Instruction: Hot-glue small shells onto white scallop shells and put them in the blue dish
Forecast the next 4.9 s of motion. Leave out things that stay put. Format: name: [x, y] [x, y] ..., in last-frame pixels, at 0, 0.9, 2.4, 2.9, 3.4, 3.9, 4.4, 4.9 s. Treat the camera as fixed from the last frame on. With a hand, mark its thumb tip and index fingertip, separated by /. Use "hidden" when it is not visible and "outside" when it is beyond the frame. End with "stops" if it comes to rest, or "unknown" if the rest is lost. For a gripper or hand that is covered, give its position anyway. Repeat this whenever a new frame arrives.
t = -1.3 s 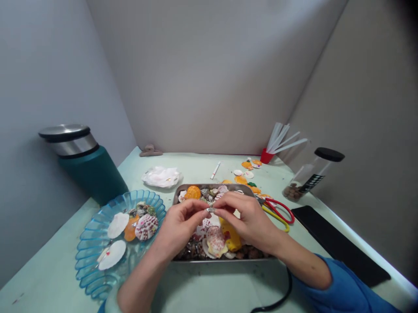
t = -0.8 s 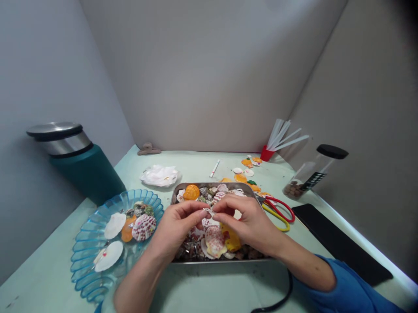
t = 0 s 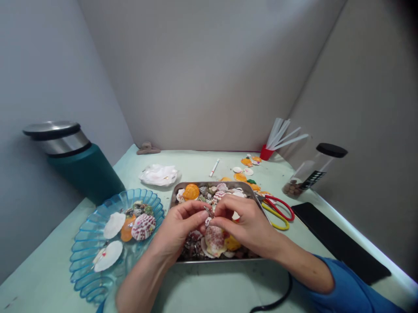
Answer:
yellow hot glue gun: [231, 237] [231, 237] [228, 228] [233, 223] [230, 225] [231, 225] [233, 227] [234, 227]
tiny pale shell: [208, 214] [210, 208] [195, 205] [194, 203] [199, 205] [197, 204] [195, 203] [198, 206]
left hand: [210, 213]/[211, 209] [205, 207]/[209, 207] [193, 209]/[199, 206] [192, 206]/[193, 205] [195, 208]/[197, 208] [194, 206]/[195, 206] [195, 206]/[195, 203] [196, 208]/[195, 207]
right hand: [213, 220]/[220, 222] [218, 208]/[218, 212] [244, 234]/[236, 223] [230, 231]/[230, 229] [229, 231]/[225, 230] [231, 233]/[227, 231] stops

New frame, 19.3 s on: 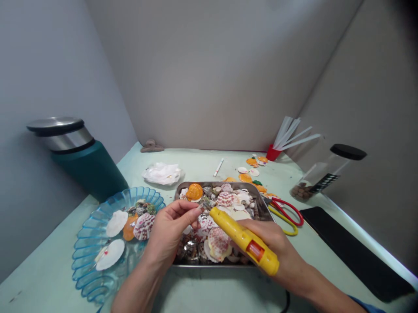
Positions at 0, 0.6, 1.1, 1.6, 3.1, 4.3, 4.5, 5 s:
yellow hot glue gun: [241, 237] [241, 235] [241, 238] [242, 235] [241, 242] [245, 226] [244, 231] [241, 241]
right hand: [238, 247]/[233, 242] [238, 246]/[233, 241] [237, 247]/[234, 243] [238, 248]/[235, 243] [238, 251]/[233, 243] [235, 238]/[239, 241] [235, 241]/[237, 242] [238, 250]/[233, 245]

